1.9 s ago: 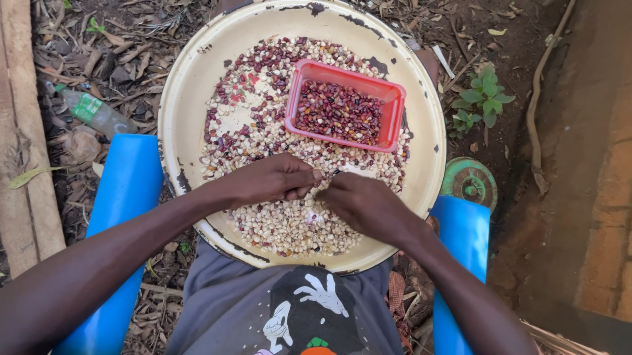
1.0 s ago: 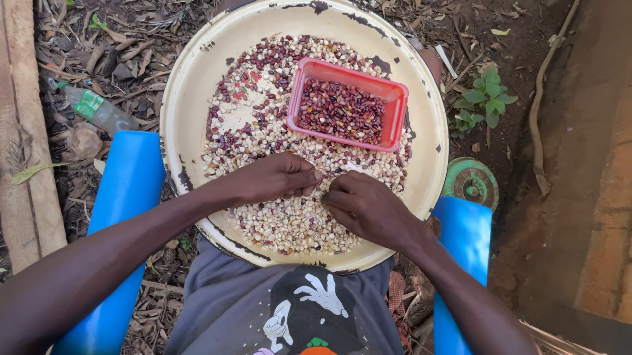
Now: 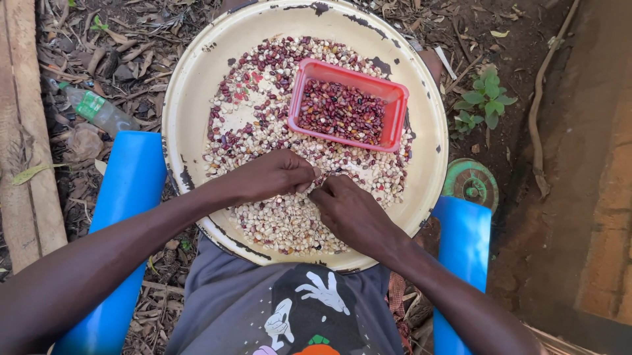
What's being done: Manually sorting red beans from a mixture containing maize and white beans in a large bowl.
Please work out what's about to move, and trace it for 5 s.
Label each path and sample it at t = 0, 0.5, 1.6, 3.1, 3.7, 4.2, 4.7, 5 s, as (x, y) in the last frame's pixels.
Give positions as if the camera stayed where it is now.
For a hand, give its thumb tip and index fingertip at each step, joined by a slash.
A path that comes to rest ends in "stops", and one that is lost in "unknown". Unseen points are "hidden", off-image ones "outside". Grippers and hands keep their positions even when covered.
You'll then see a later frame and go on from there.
left hand: (312, 174)/(297, 195) (311, 177)/(296, 199) (315, 165)/(296, 189) (320, 184)/(305, 210) (317, 180)/(308, 208) (315, 168)/(307, 189) (315, 172)/(304, 194) (319, 191)/(315, 210)
right hand: (325, 209)/(316, 199) (327, 205)/(329, 205) (342, 193)/(340, 184) (313, 219)/(314, 212) (323, 207)/(322, 202) (321, 225)/(317, 223) (318, 227)/(314, 224) (322, 208)/(301, 206)

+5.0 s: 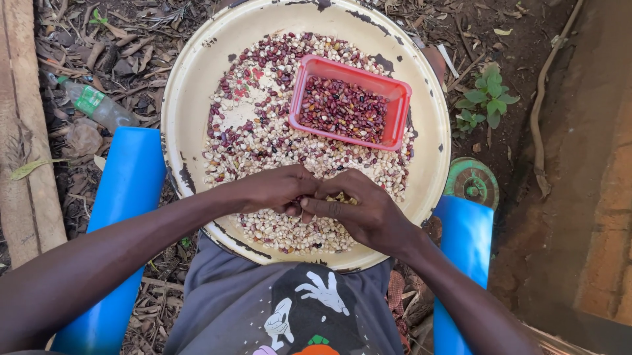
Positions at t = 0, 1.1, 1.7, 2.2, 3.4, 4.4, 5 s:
left hand: (319, 189)/(315, 209) (317, 174)/(302, 196) (320, 184)/(314, 209) (318, 176)/(309, 201) (316, 175)/(303, 200) (312, 165)/(298, 191) (312, 161)/(300, 189)
right hand: (323, 206)/(302, 205) (332, 223)/(339, 212) (340, 205)/(341, 201) (318, 205)/(318, 201) (327, 209)/(323, 204) (330, 206)/(324, 203) (335, 188)/(325, 182)

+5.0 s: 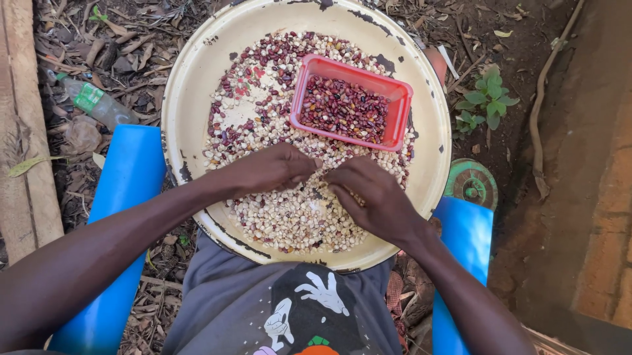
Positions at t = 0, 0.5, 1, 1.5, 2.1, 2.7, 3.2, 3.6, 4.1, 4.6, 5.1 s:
left hand: (313, 160)/(300, 188) (309, 149)/(290, 177) (318, 171)/(315, 200) (311, 146)/(296, 169) (312, 152)/(293, 173) (315, 154)/(296, 178) (316, 174)/(310, 205) (309, 152)/(292, 177) (315, 162)/(303, 189) (322, 170)/(303, 193) (324, 170)/(299, 190)
right hand: (336, 187)/(326, 180) (314, 194)/(311, 192) (324, 194)/(305, 188) (308, 212)/(301, 203) (321, 210)/(313, 206) (309, 215)/(307, 209) (320, 201)/(308, 186) (341, 224)/(334, 215) (345, 220)/(335, 216) (332, 240)/(325, 238) (321, 248)/(322, 249)

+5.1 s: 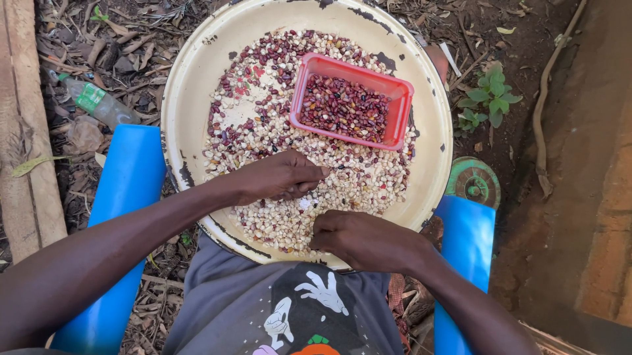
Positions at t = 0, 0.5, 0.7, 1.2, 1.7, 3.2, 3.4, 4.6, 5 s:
left hand: (326, 171)/(301, 191) (326, 171)/(301, 193) (325, 171)/(301, 192) (325, 172)/(301, 192) (325, 176)/(303, 198) (322, 173)/(310, 200) (328, 197)/(320, 226) (322, 188)/(308, 213) (313, 157)/(288, 182)
right hand: (322, 248)/(324, 250) (321, 247)/(312, 254) (323, 246)/(319, 249) (328, 247)/(325, 249) (333, 230)/(316, 229) (338, 234)/(327, 230) (336, 220)/(322, 217) (341, 207)/(329, 203) (306, 223)/(298, 214)

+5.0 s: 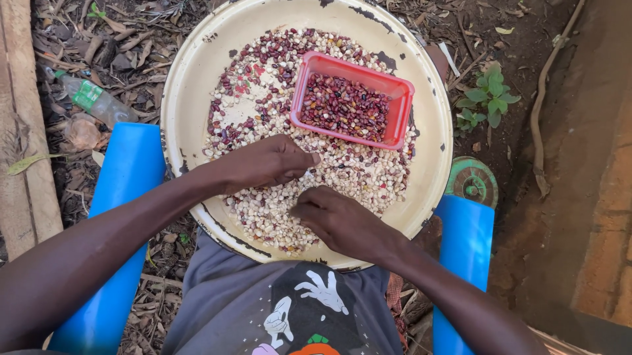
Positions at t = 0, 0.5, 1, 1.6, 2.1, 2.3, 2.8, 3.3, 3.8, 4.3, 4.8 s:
left hand: (313, 157)/(288, 181) (304, 186)/(285, 209) (304, 176)/(285, 198) (307, 175)/(288, 197) (316, 177)/(307, 205) (298, 132)/(287, 156) (305, 139)/(285, 161) (308, 145)/(285, 166) (308, 151)/(288, 172) (315, 157)/(298, 176) (316, 165)/(303, 186)
right hand: (306, 222)/(298, 213) (315, 218)/(313, 215) (293, 236)/(282, 228) (290, 224)/(296, 220) (308, 205)/(298, 193) (276, 231)/(268, 226) (262, 238)/(261, 236) (261, 239)/(259, 236) (273, 220)/(266, 220) (352, 188)/(350, 182) (359, 209)/(354, 206)

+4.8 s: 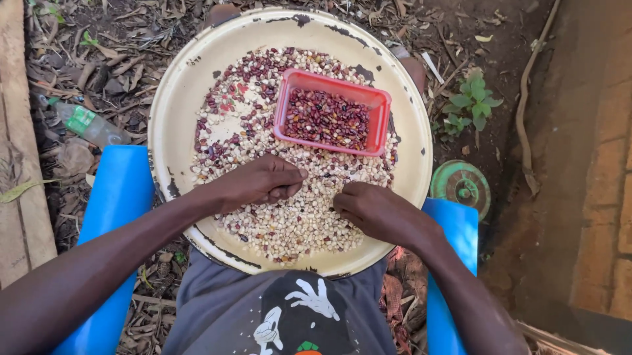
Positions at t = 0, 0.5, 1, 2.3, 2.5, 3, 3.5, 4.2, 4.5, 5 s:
left hand: (300, 175)/(288, 196) (304, 179)/(301, 203) (308, 173)/(299, 199) (287, 199)/(301, 189) (292, 194)/(301, 192) (284, 192)/(289, 187) (289, 186)/(286, 186) (293, 176)/(306, 203) (284, 168)/(288, 190) (291, 191)/(288, 190)
right hand: (345, 215)/(340, 213) (338, 201)/(333, 201) (342, 181)/(330, 174) (353, 203)/(343, 207) (355, 196)/(344, 196) (326, 204)/(321, 202) (327, 207)/(317, 205) (331, 187)/(319, 182) (323, 203)/(318, 194) (337, 204)/(329, 195)

